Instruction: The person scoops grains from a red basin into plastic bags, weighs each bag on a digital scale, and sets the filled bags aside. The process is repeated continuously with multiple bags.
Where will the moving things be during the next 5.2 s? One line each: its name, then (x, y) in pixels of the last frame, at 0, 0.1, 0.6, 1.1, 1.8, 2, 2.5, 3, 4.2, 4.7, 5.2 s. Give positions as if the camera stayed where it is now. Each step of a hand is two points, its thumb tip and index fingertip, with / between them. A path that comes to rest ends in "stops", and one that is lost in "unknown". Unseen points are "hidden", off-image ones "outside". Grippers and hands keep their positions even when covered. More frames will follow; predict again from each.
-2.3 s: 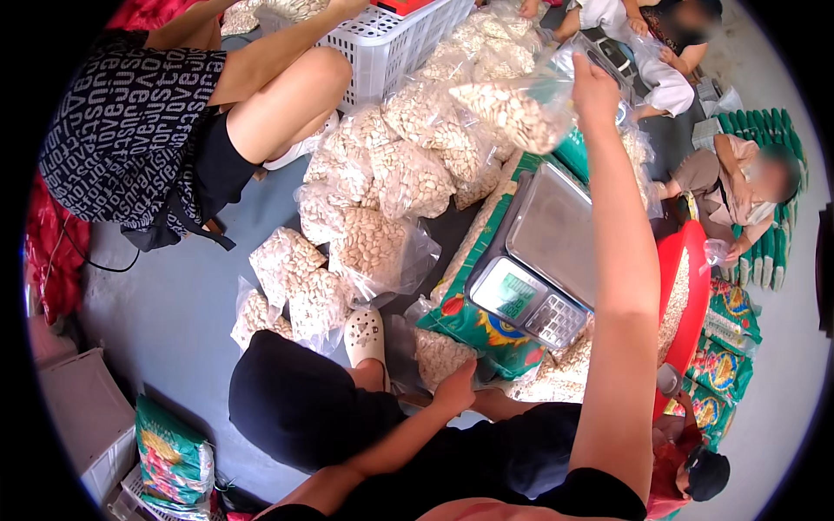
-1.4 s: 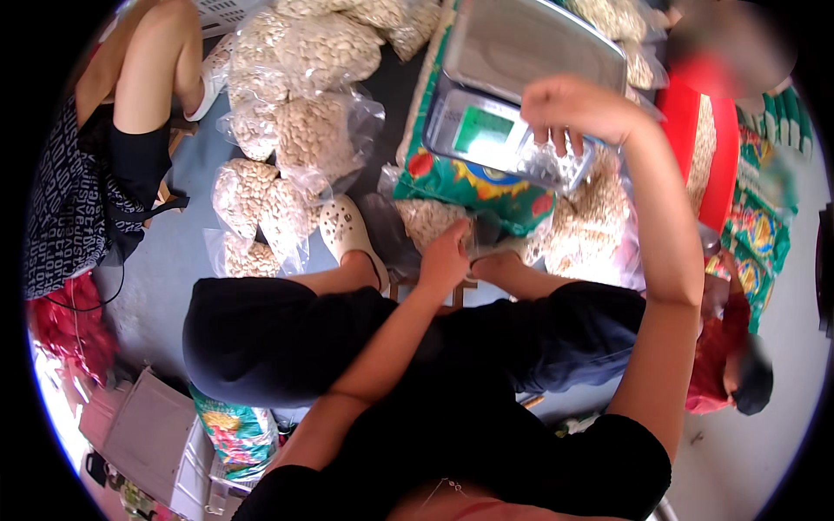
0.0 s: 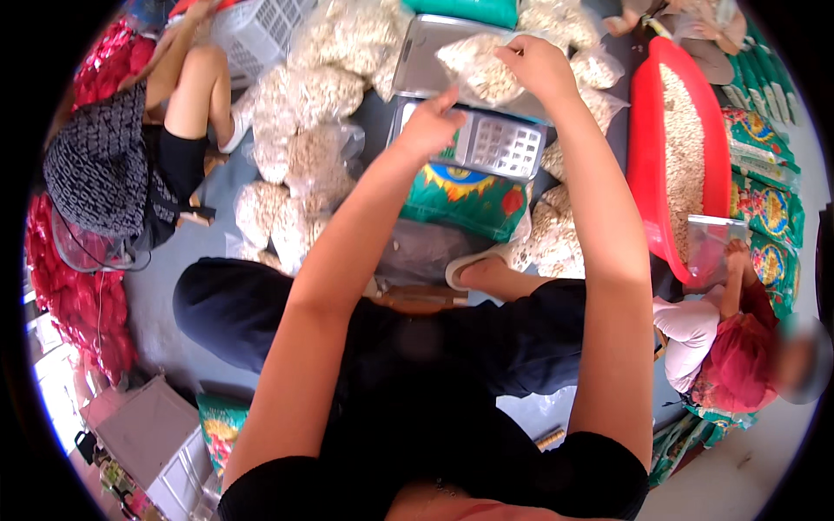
empty clear plastic bag: (420, 247) (420, 247) (389, 243) (398, 246) (404, 242) (409, 238) (428, 233) (423, 212) (437, 229) (446, 224) (464, 263)
left hand: (466, 110)/(463, 94) (419, 119)/(423, 106) (369, 246)/(361, 236) (374, 239)/(368, 228) (397, 218)/(398, 210) (396, 197)/(402, 191) (383, 147)/(391, 143) (336, 98)/(336, 103) (381, 190)/(382, 156) (388, 178)/(380, 181) (430, 211)/(416, 223)
right hand: (496, 53)/(507, 55) (442, 153)/(451, 159) (386, 266)/(383, 255) (407, 252)/(409, 246) (415, 230)/(423, 208) (430, 219)/(433, 212) (456, 244)/(458, 239) (505, 157)/(478, 153) (485, 202)/(483, 204) (491, 171)/(504, 175) (445, 201)/(448, 208)

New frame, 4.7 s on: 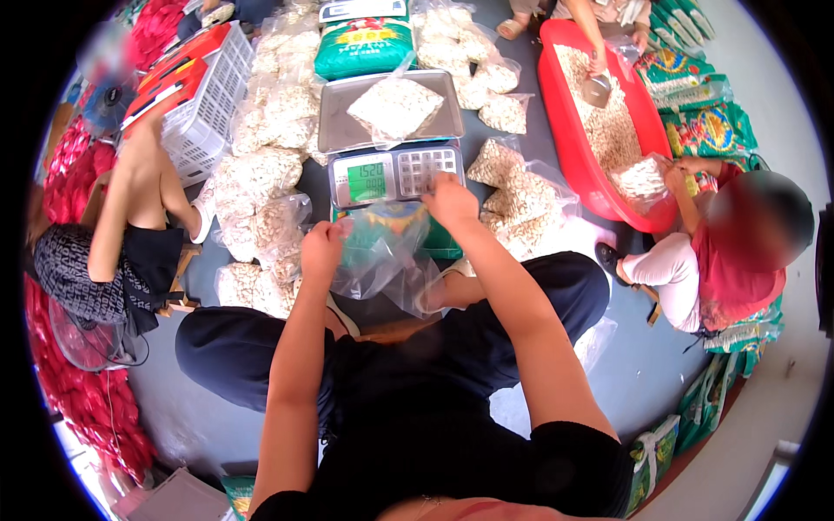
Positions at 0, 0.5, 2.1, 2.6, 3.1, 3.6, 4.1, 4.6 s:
clear bag of pale seeds: (395, 108) (395, 108) (378, 141) (399, 277) stops
empty clear plastic bag: (382, 244) (402, 276) (352, 271) (317, 242) (350, 245) (354, 243) (347, 246) (338, 251)
clear bag of pale seeds: (529, 195) (529, 195) (529, 195) (529, 195) (529, 195) (528, 203) (530, 198) (494, 101)
left hand: (338, 227)/(333, 232) (379, 244)/(370, 258) (318, 249)/(318, 255) (309, 239)/(306, 228) (339, 232)/(330, 229) (345, 232)/(335, 232) (345, 236)/(336, 235) (353, 242)/(344, 242)
right hand: (422, 196)/(435, 196) (391, 233)/(397, 240) (414, 83)/(414, 95) (414, 270)/(423, 274) (537, 183)/(549, 185) (525, 186)/(533, 188) (548, 184)/(552, 183) (527, 61)/(530, 67)

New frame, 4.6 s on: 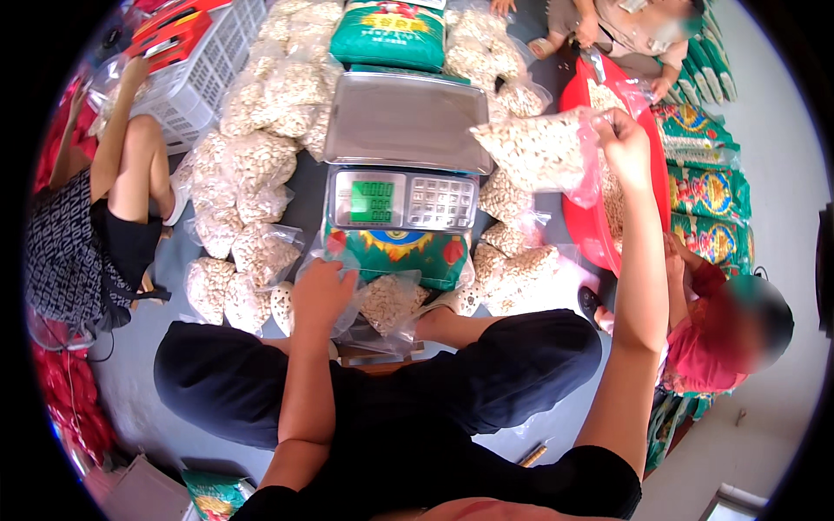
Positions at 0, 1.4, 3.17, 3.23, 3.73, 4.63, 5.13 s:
empty clear plastic bag: (332, 280) (313, 307) (328, 318) (325, 318) (324, 316) (333, 316) (331, 314)
clear bag of pale seeds: (541, 151) (415, 125) stops
left hand: (351, 273)/(339, 269) (355, 285)/(342, 284) (386, 324)/(381, 326) (379, 326)/(376, 330) (379, 329)/(381, 330) (389, 319)/(386, 317) (382, 322)/(381, 317)
right hand: (592, 121)/(591, 127) (461, 94)/(464, 93) (430, 238)/(428, 252) (396, 303)/(399, 313) (398, 307)/(404, 303) (431, 102)/(442, 95) (445, 222)/(443, 227)

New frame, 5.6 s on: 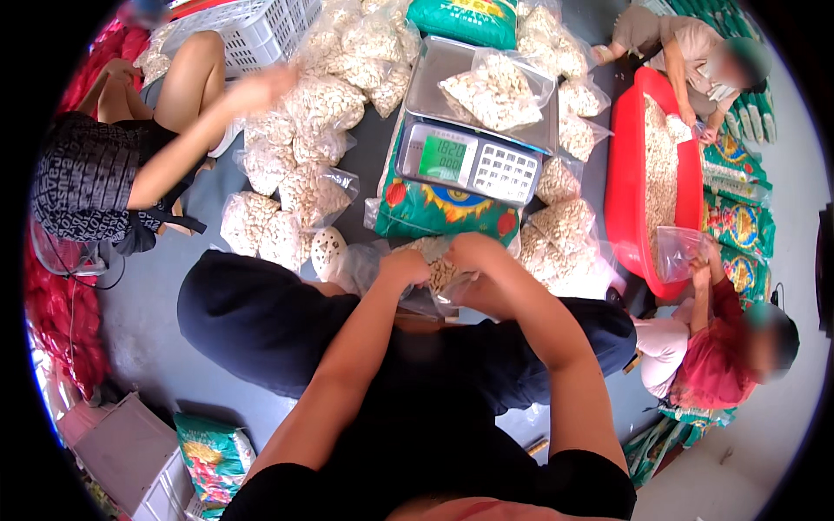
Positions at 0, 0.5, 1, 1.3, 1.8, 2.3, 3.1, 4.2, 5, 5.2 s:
clear bag of pale seeds: (437, 263) (435, 256) (433, 257) (437, 258) (439, 260) (436, 257) (431, 255) (422, 254) stops
empty clear plastic bag: (367, 266) (368, 270) (368, 272) (370, 272) (369, 273) (369, 271) (370, 272) (377, 278) (383, 285) (381, 284)
clear bag of pale seeds: (494, 92) (494, 92) (488, 94) (489, 93) (489, 93) (489, 93) (489, 93) (493, 93) (345, 112) (361, 141)
left hand: (416, 282)/(417, 281) (425, 280)/(422, 277) (424, 280)/(422, 278) (423, 280)/(421, 277) (421, 283)/(420, 278) (424, 278)/(422, 277) (425, 281)/(424, 276) (435, 282)/(435, 279) (441, 283)/(442, 282) (442, 284)/(441, 281)
right hand: (448, 249)/(457, 247) (491, 87)/(497, 81) (536, 60)/(539, 63) (515, 158)/(513, 170) (532, 86)/(535, 88) (553, 52)/(550, 72) (437, 284)/(449, 279) (496, 58)/(507, 63) (352, 80)/(368, 78) (370, 138)/(381, 129)

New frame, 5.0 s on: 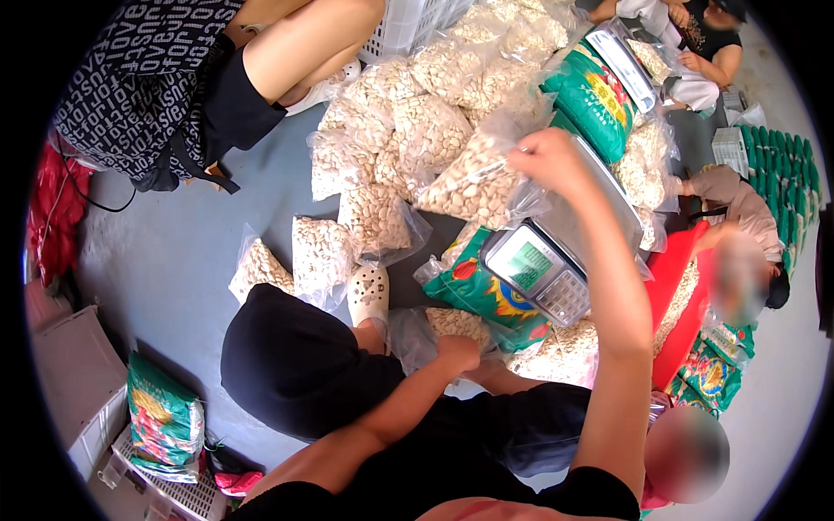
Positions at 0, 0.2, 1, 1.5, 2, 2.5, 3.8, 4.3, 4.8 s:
clear bag of pale seeds: (457, 326) (460, 327) (473, 335) (468, 334) (477, 338) (469, 338) stops
clear bag of pale seeds: (480, 177) (462, 195) (467, 204) stops
clear bag of pale seeds: hidden hidden (577, 338) (595, 345) (641, 260) (600, 229) stops
left hand: (468, 360)/(466, 357) (469, 362)/(466, 356) (453, 346)/(441, 351) (445, 344)/(438, 345) (452, 354)/(450, 347) (450, 355)/(449, 345) (456, 357)/(452, 354) (448, 353)/(441, 348) (443, 345)/(436, 346)
right hand: (513, 157)/(526, 163) (477, 202)/(489, 197) (574, 350)/(601, 346) (621, 339)/(620, 336) (674, 250)/(666, 249) (666, 257)/(670, 254) (608, 233)/(606, 227) (621, 200)/(621, 198) (644, 264)/(631, 251)

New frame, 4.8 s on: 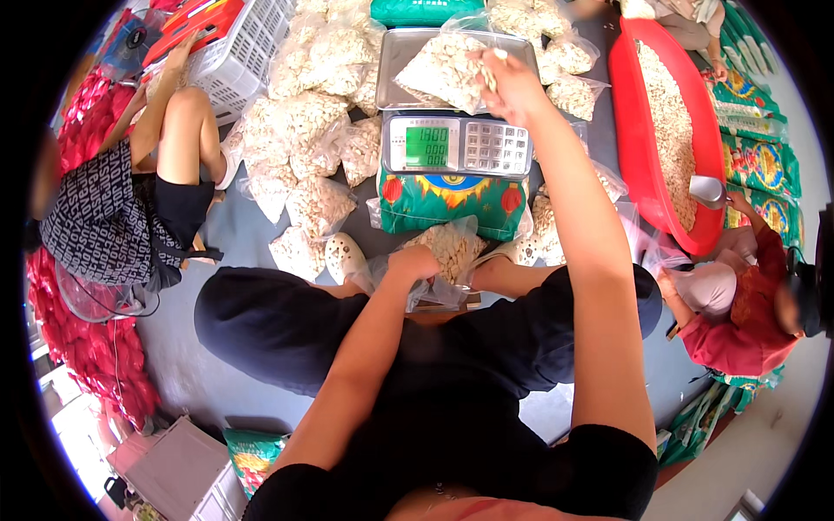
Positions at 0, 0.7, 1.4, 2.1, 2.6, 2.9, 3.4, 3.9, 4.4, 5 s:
clear bag of pale seeds: (447, 247) (448, 253) (450, 247) (431, 248) (446, 252) (452, 249) (467, 112) (453, 68) stops
empty clear plastic bag: (382, 270) (399, 278) (387, 270) (390, 271) (379, 269) (374, 273) (410, 197) (419, 143) (436, 285) (444, 280)
clear bag of pale seeds: (447, 70) (447, 70) (433, 69) (253, 189) (278, 186) stops
left hand: (429, 272)/(427, 276) (425, 261)/(423, 273) (433, 275)/(435, 272) (438, 266)/(439, 264) (424, 272)/(424, 272) (421, 275)/(417, 284) (407, 95)/(398, 119) (411, 90)/(393, 106) (460, 252)/(446, 257) (461, 249)/(448, 257)
right hand: (487, 54)/(468, 58) (438, 249)/(441, 249) (461, 36)/(472, 42) (286, 141)/(285, 152) (468, 258)/(486, 248) (483, 250)/(495, 247) (546, 59)/(550, 69) (524, 52)/(537, 57) (562, 105)/(569, 106) (600, 119)/(608, 121)

